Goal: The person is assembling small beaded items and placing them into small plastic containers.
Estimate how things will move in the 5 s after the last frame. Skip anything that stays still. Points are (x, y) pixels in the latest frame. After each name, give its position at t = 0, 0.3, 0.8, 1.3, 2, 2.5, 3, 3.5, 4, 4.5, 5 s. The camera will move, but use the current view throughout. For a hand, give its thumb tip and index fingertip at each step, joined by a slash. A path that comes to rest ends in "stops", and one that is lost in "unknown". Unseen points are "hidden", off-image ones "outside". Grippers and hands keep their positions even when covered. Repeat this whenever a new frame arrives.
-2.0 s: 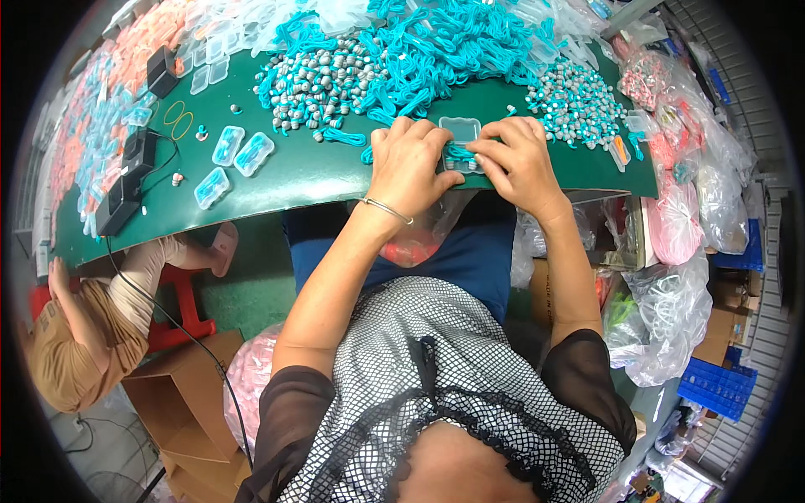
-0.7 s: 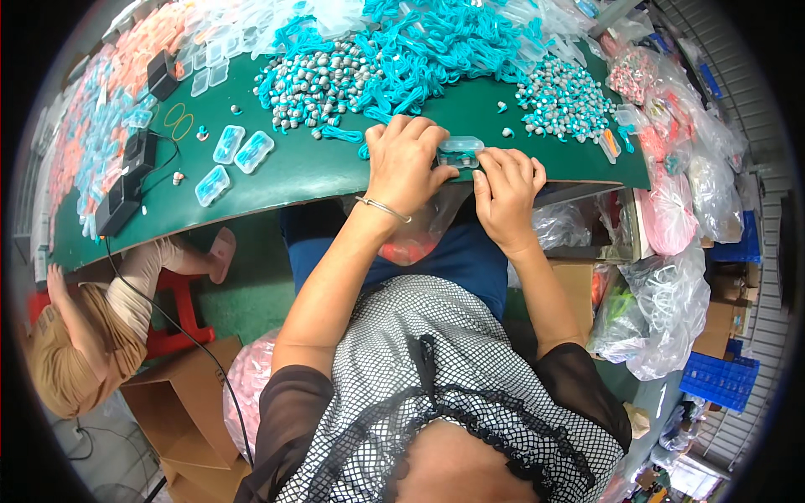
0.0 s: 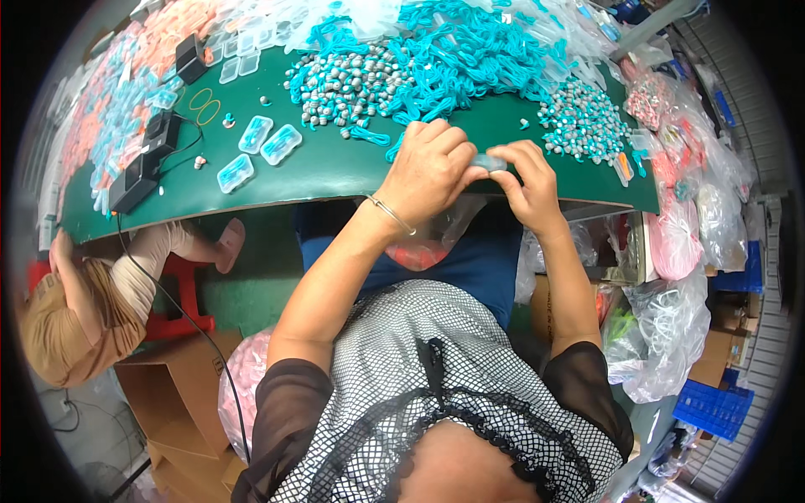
clear plastic hinged case: (487, 162) (452, 162) (238, 136) (234, 137) stops
clear plastic hinged case: hidden hidden hidden hidden hidden (459, 143) (471, 142) (471, 142) (474, 140) (474, 159) (474, 141)
bundled teal cord: hidden hidden hidden hidden hidden hidden hidden hidden hidden (428, 120) (472, 147)
left hand: (476, 173)/(467, 155) (452, 173)/(436, 156) (246, 145)/(229, 136) (242, 116)/(237, 108) (257, 74)/(251, 70) (437, 171)/(437, 157) (332, 141)/(325, 133) (422, 158)/(421, 144) (463, 165)/(464, 149) (459, 172)/(458, 147) (456, 165)/(461, 129)
right hand: (488, 173)/(491, 155) (464, 173)/(463, 150) (470, 148)/(463, 137) (452, 150)/(446, 143) (460, 152)/(454, 145) (473, 168)/(470, 157) (523, 148)/(524, 139) (513, 154)/(512, 145) (481, 157)/(478, 152) (446, 124)/(441, 111) (486, 155)/(487, 145)

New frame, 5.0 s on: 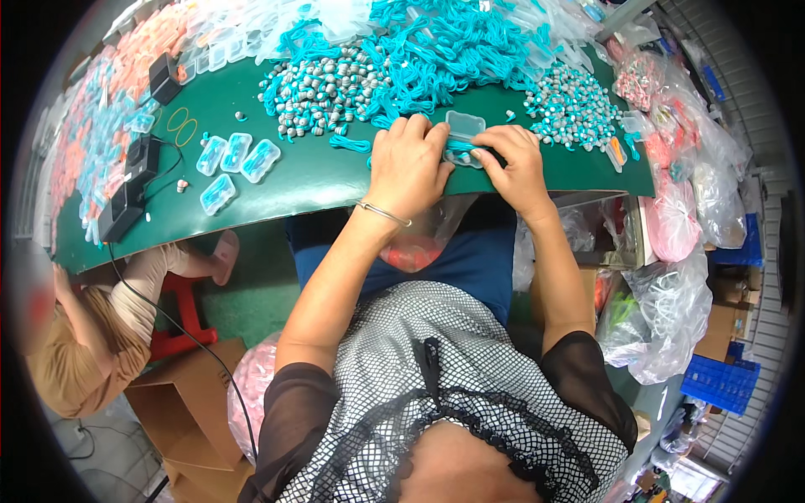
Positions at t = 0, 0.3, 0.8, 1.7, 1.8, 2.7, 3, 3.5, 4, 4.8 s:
clear plastic hinged case: (463, 138) (463, 139) (470, 152) (475, 155) (468, 158) (293, 175) (288, 177) (280, 180) stops
clear plastic hinged case: hidden hidden hidden hidden hidden hidden hidden (486, 66) (496, 114) (476, 160)
clear plastic hinged case: hidden hidden hidden hidden hidden hidden hidden (455, 65) (466, 100) (466, 100)
left hand: (445, 165)/(448, 128) (446, 165)/(454, 128) (449, 165)/(457, 131) (460, 167)/(457, 149) (456, 173)/(447, 155) (310, 182)/(294, 167) (327, 166)/(319, 152) (359, 141)/(356, 125) (343, 132)/(343, 125) (429, 170)/(425, 164)
right hand: (476, 152)/(476, 143) (481, 127)/(482, 112) (482, 162)/(479, 140) (475, 162)/(475, 143) (468, 165)/(468, 148) (357, 35)/(321, 20) (387, 42)/(366, 41) (490, 69)/(493, 54) (508, 110)/(509, 92) (538, 129)/(534, 121)

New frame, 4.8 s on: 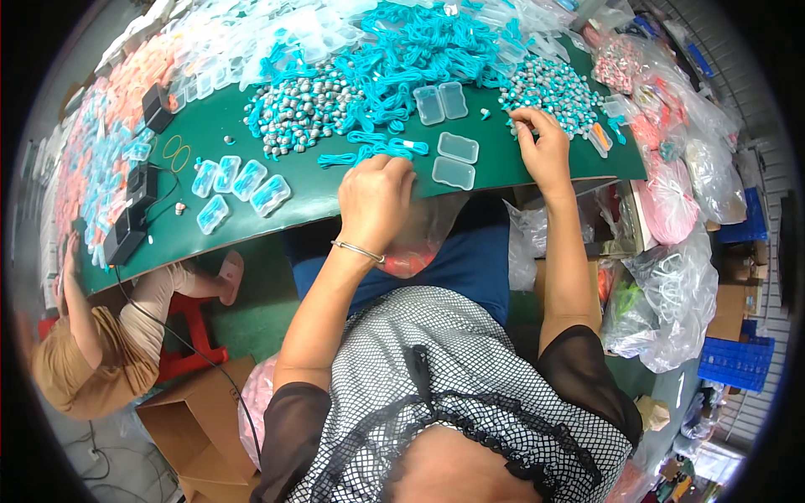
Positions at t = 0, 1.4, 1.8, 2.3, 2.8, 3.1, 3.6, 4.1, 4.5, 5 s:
clear plastic hinged case: (455, 161) (454, 157) (453, 157) (450, 159) (451, 157) (451, 157) (454, 156) (458, 168) (424, 190) (208, 183)
bundled teal cord with white tag: (407, 146) (407, 146) (407, 146) (407, 146) (440, 131) (450, 164) (455, 167) hidden hidden hidden
left hand: (411, 175)/(406, 169) (447, 186)/(443, 171) (447, 188)/(441, 171) (448, 189)/(442, 174) (448, 190)/(443, 173) (450, 186)/(442, 158) (449, 186)/(443, 152) (451, 183)/(445, 155) (423, 203)/(407, 192) (218, 193)/(204, 187)
right hand: (518, 124)/(513, 116) (462, 179)/(461, 175) (462, 179)/(460, 175) (452, 146)/(448, 136) (461, 138)/(463, 132) (475, 164)/(476, 158) (467, 145)/(465, 129) (467, 184)/(467, 162) (434, 191)/(432, 175) (442, 123)/(439, 84)

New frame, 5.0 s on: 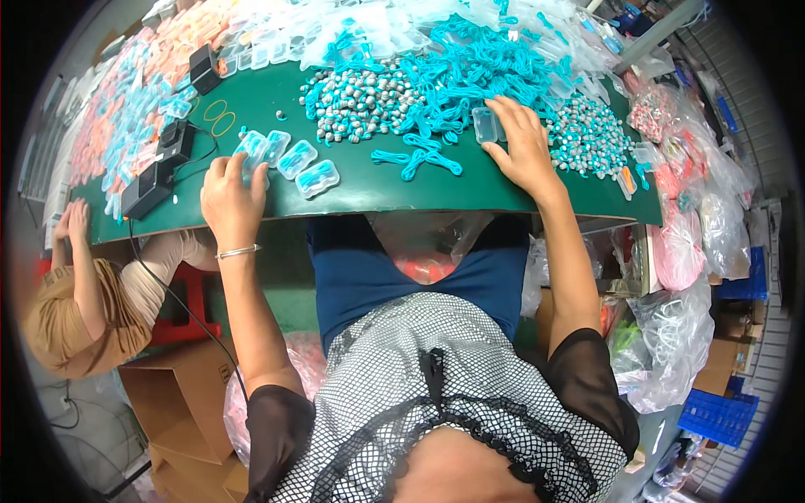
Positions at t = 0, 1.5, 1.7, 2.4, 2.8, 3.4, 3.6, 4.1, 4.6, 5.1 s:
clear plastic hinged case: (492, 124) (487, 174) (487, 174) (487, 174) (487, 174) (488, 171) (488, 171) (483, 190) (484, 168) (485, 168)
bundled teal cord: hidden hidden hidden hidden hidden (413, 164) (413, 164) (413, 164) (484, 168) (490, 176)
left hand: (257, 165)/(243, 156) (433, 161)/(432, 158) (444, 176)/(443, 172) (438, 170)/(444, 155) (453, 171)/(460, 162) (489, 189)/(486, 183) (482, 189)/(479, 183) (469, 211)/(470, 197) (472, 202)/(470, 165) (476, 199)/(477, 167)
right hand: (489, 141)/(493, 104) (547, 180)/(534, 173) (547, 180)/(536, 174) (548, 142)/(550, 135) (548, 141)/(550, 137) (497, 192)/(501, 186) (497, 191)/(499, 184) (445, 162)/(451, 155) (497, 172)/(501, 164) (500, 176)/(502, 171)

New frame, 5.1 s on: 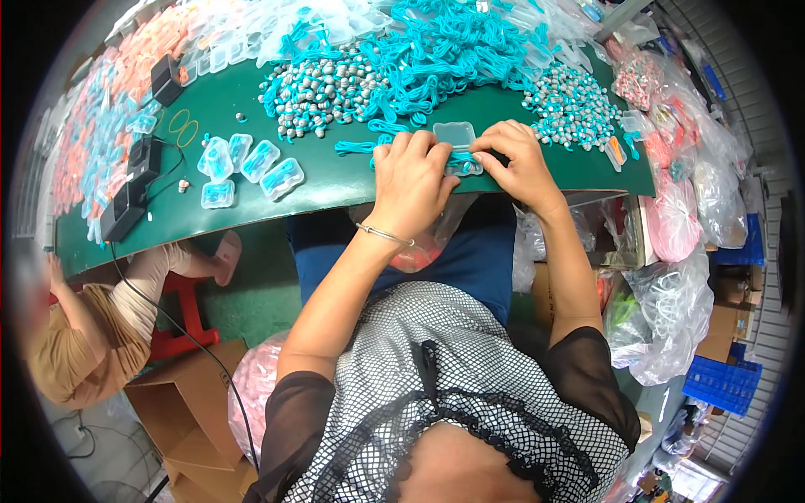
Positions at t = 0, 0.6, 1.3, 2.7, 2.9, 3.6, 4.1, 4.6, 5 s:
clear plastic hinged case: (458, 148) (463, 153) (353, 136) (214, 118) stops
clear plastic hinged case: hidden hidden hidden (383, 121) (449, 141) (466, 146) stops
gray and teal bead-like earplug: hidden hidden hidden hidden hidden hidden hidden (533, 133) (494, 154)
left hand: (452, 182)/(449, 148) (455, 175)/(449, 139) (349, 154)/(334, 136) (364, 95)/(367, 102) (353, 102)/(354, 85) (346, 150)/(345, 143) (396, 181)/(396, 176) (404, 183)/(405, 173) (457, 169)/(457, 158)
right hand: (476, 155)/(477, 149) (475, 142)/(473, 124) (429, 166)/(423, 137) (413, 141)/(397, 107) (469, 163)/(460, 143) (496, 153)/(486, 144) (485, 154)/(483, 146) (530, 142)/(535, 131) (498, 157)/(497, 147)

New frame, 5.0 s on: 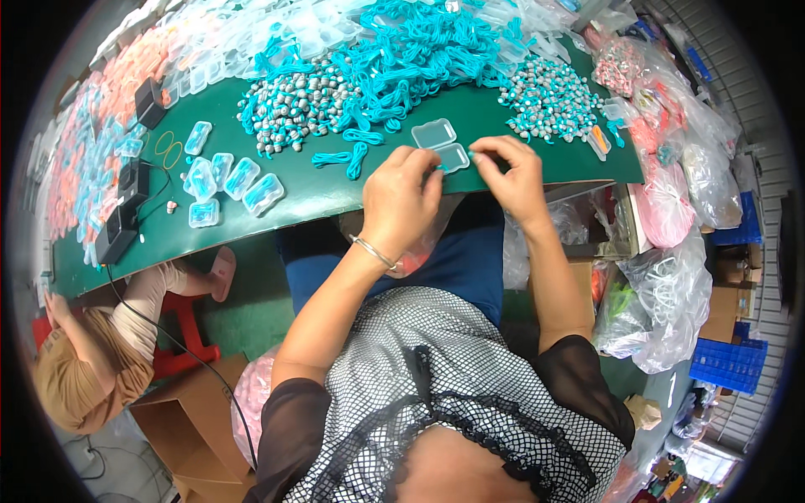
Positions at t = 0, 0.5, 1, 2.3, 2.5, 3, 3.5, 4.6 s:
clear plastic hinged case: (440, 146) (439, 143) (442, 151) (450, 162) (451, 157) (375, 171) (238, 174) (238, 177)
bundled teal cord: hidden hidden (417, 93) (449, 166) hidden hidden hidden hidden
gray and teal bead-like earplug: (472, 153) (449, 162) (449, 162) hidden hidden hidden hidden hidden
left hand: (435, 171)/(434, 161) (443, 174)/(434, 159) (440, 179)/(431, 150) (442, 181)/(437, 138) (442, 170)/(439, 143) (368, 187)/(355, 170) (249, 184)/(232, 174) (331, 162)/(325, 149)
right hand: (477, 156)/(476, 147) (458, 145)/(462, 140) (413, 103)/(420, 90) (468, 158)/(462, 142) (461, 166)/(455, 147) (427, 183)/(416, 153) (376, 146)/(367, 135) (342, 38)/(330, 30)

